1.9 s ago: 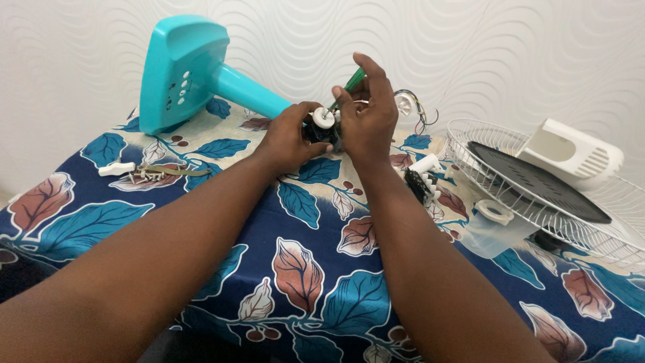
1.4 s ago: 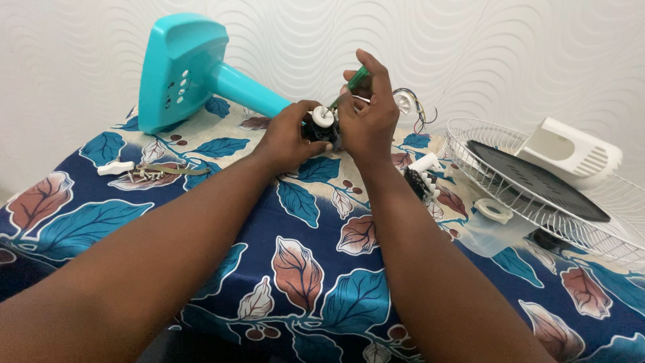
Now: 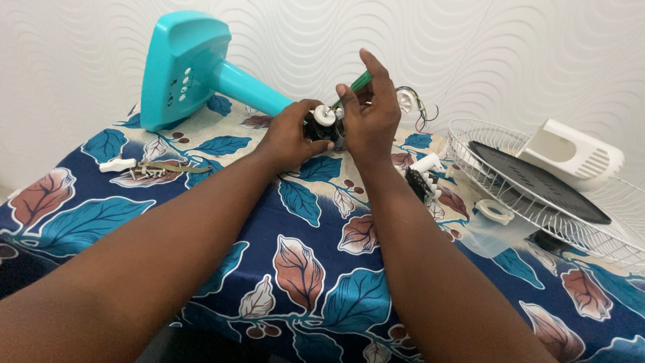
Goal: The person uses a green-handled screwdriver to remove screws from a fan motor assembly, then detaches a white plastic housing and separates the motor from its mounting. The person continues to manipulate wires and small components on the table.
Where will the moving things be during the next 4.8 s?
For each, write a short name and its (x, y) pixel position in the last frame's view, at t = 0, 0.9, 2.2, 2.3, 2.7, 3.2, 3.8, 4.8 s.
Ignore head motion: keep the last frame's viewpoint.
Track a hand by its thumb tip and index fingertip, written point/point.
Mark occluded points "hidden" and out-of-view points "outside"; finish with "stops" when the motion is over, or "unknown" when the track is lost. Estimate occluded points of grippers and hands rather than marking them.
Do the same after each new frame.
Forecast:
green-handled screwdriver: (351, 90) (351, 84) (349, 109) (350, 109) (355, 102) (359, 92) (355, 84) (354, 90)
left hand: (330, 149)/(321, 107) (330, 148)/(321, 105) (326, 143)/(308, 103) (325, 143)/(307, 104) (326, 144)/(306, 106) (330, 145)/(314, 103) stops
right hand: (338, 88)/(363, 51) (342, 86)/(364, 50) (348, 101)/(352, 103) (349, 103)/(351, 106) (346, 98)/(369, 86) (350, 82)/(355, 92) (349, 87)/(383, 51) (351, 87)/(369, 52)

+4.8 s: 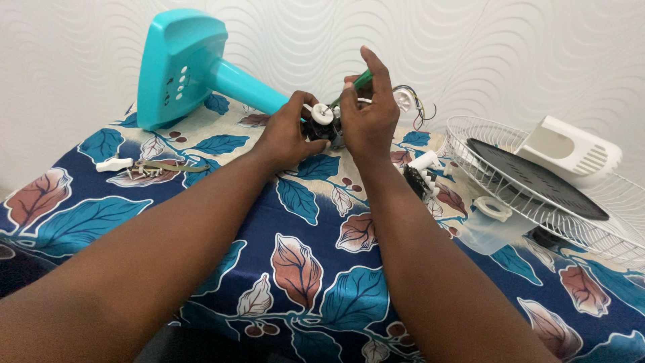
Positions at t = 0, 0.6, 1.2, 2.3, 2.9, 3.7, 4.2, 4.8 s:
right hand: (348, 85)/(366, 49) (342, 84)/(365, 50) (347, 79)/(369, 50) (339, 85)/(361, 48) (344, 91)/(366, 49) (338, 88)/(355, 59) (341, 84)/(362, 70) (339, 82)/(361, 66)

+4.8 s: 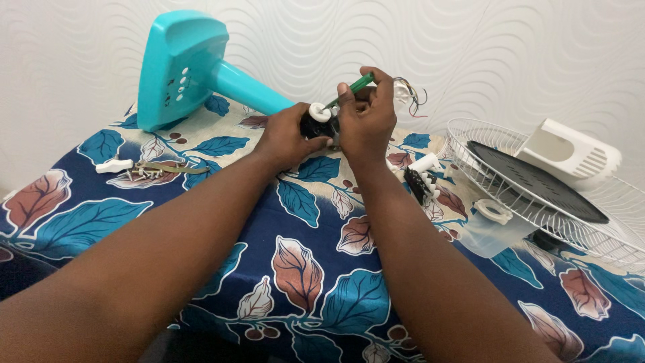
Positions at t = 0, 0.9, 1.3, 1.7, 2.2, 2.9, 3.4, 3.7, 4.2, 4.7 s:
green-handled screwdriver: (350, 91) (353, 88) (353, 87) (353, 88) (353, 87) (349, 89) (346, 87) (349, 88) (347, 104) (352, 119)
left hand: (330, 144)/(317, 113) (329, 148)/(320, 113) (329, 147)/(321, 112) (329, 147)/(320, 112) (329, 147)/(320, 113) (330, 149)/(321, 113) (329, 149)/(321, 113) (329, 148)/(320, 114) (328, 145)/(312, 117) (325, 145)/(304, 112)
right hand: (341, 85)/(363, 69) (348, 86)/(376, 54) (347, 84)/(376, 53) (345, 85)/(374, 53) (345, 84)/(374, 52) (345, 91)/(361, 53) (343, 88)/(360, 51) (350, 90)/(368, 52) (337, 92)/(349, 91) (353, 103)/(354, 118)

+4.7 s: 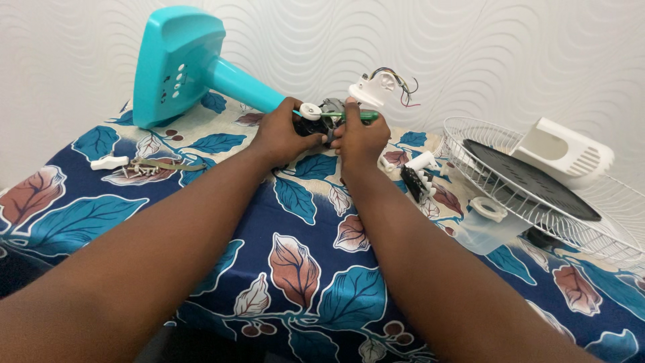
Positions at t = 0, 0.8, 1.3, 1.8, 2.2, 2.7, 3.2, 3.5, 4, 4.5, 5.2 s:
green-handled screwdriver: (349, 115) (359, 106) (357, 104) (357, 105) (352, 104) (349, 104) (351, 108) (350, 108) (350, 104) (349, 108) (346, 112)
left hand: (321, 142)/(300, 108) (324, 142)/(312, 103) (317, 141)/(319, 106) (315, 137)/(315, 100) (314, 138)/(312, 101) stops
right hand: (350, 99)/(351, 114) (360, 93)/(364, 98) (356, 90)/(357, 98) (357, 89)/(358, 98) (350, 89)/(353, 97) (339, 103)/(351, 93) (350, 86)/(349, 104) (341, 102)/(349, 101) (340, 94)/(346, 98) (346, 91)/(346, 109) (338, 112)/(340, 109)

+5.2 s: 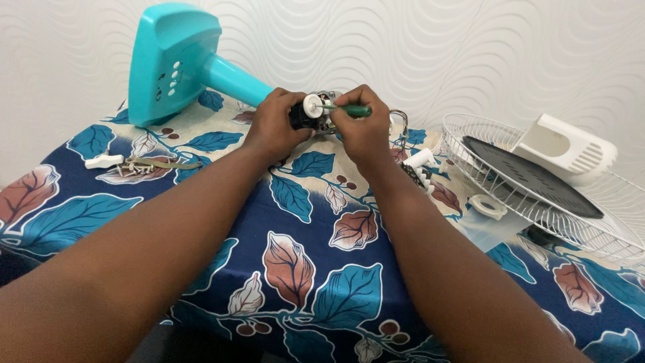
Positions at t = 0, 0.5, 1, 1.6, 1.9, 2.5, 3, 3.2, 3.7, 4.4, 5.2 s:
green-handled screwdriver: (345, 109) (346, 109) (357, 115) (357, 121) (355, 122) (366, 120) (369, 117) (370, 117) (376, 115) (373, 115) (383, 113)
fan motor assembly with white bracket and wires: (321, 112) (321, 112) (326, 116) (321, 119) (324, 120) (327, 112) (330, 110) (331, 111) (336, 110) (337, 117) (331, 124)
left hand: (311, 135)/(308, 100) (310, 136)/(308, 100) (318, 141)/(315, 101) (318, 148)/(305, 108) (320, 148)/(299, 118) (322, 141)/(310, 114) (336, 136)/(318, 114) (337, 138)/(322, 114) (322, 140)/(330, 96) (332, 133)/(315, 99) (321, 146)/(319, 98)
right hand: (336, 109)/(338, 106) (334, 96)/(339, 114) (356, 88)/(346, 115) (348, 107)/(349, 117) (346, 105)/(353, 119) (357, 105)/(351, 113) (360, 100)/(351, 116) (361, 97)/(351, 112) (367, 98)/(357, 105) (362, 98)/(354, 104) (377, 87)/(358, 114)

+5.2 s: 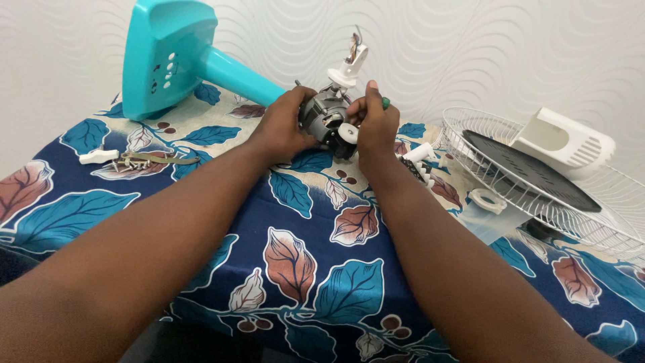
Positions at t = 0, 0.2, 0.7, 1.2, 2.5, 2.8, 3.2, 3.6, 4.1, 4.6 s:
green-handled screwdriver: (379, 109) (384, 109) (376, 106) (390, 102) (371, 100) (350, 106) (343, 109) (342, 108) (342, 110) (340, 116)
fan motor assembly with white bracket and wires: (328, 120) (329, 119) (316, 118) (312, 115) (300, 107) (292, 101) (289, 104) stops
left hand: (317, 142)/(315, 94) (320, 140)/(311, 95) (318, 144)/(292, 95) (330, 146)/(283, 98) (313, 135)/(278, 84) (310, 127)/(269, 81) (307, 121)/(263, 87) (306, 122)/(267, 89) (306, 123)/(262, 84) (312, 135)/(269, 85)
right hand: (373, 83)/(354, 110) (380, 83)/(360, 111) (372, 81)/(347, 104) (398, 75)/(370, 97) (379, 69)/(372, 97) (358, 85)/(355, 104) (354, 95)/(350, 108) (352, 93)/(349, 108) (348, 97)/(350, 119) (347, 102)/(348, 129)

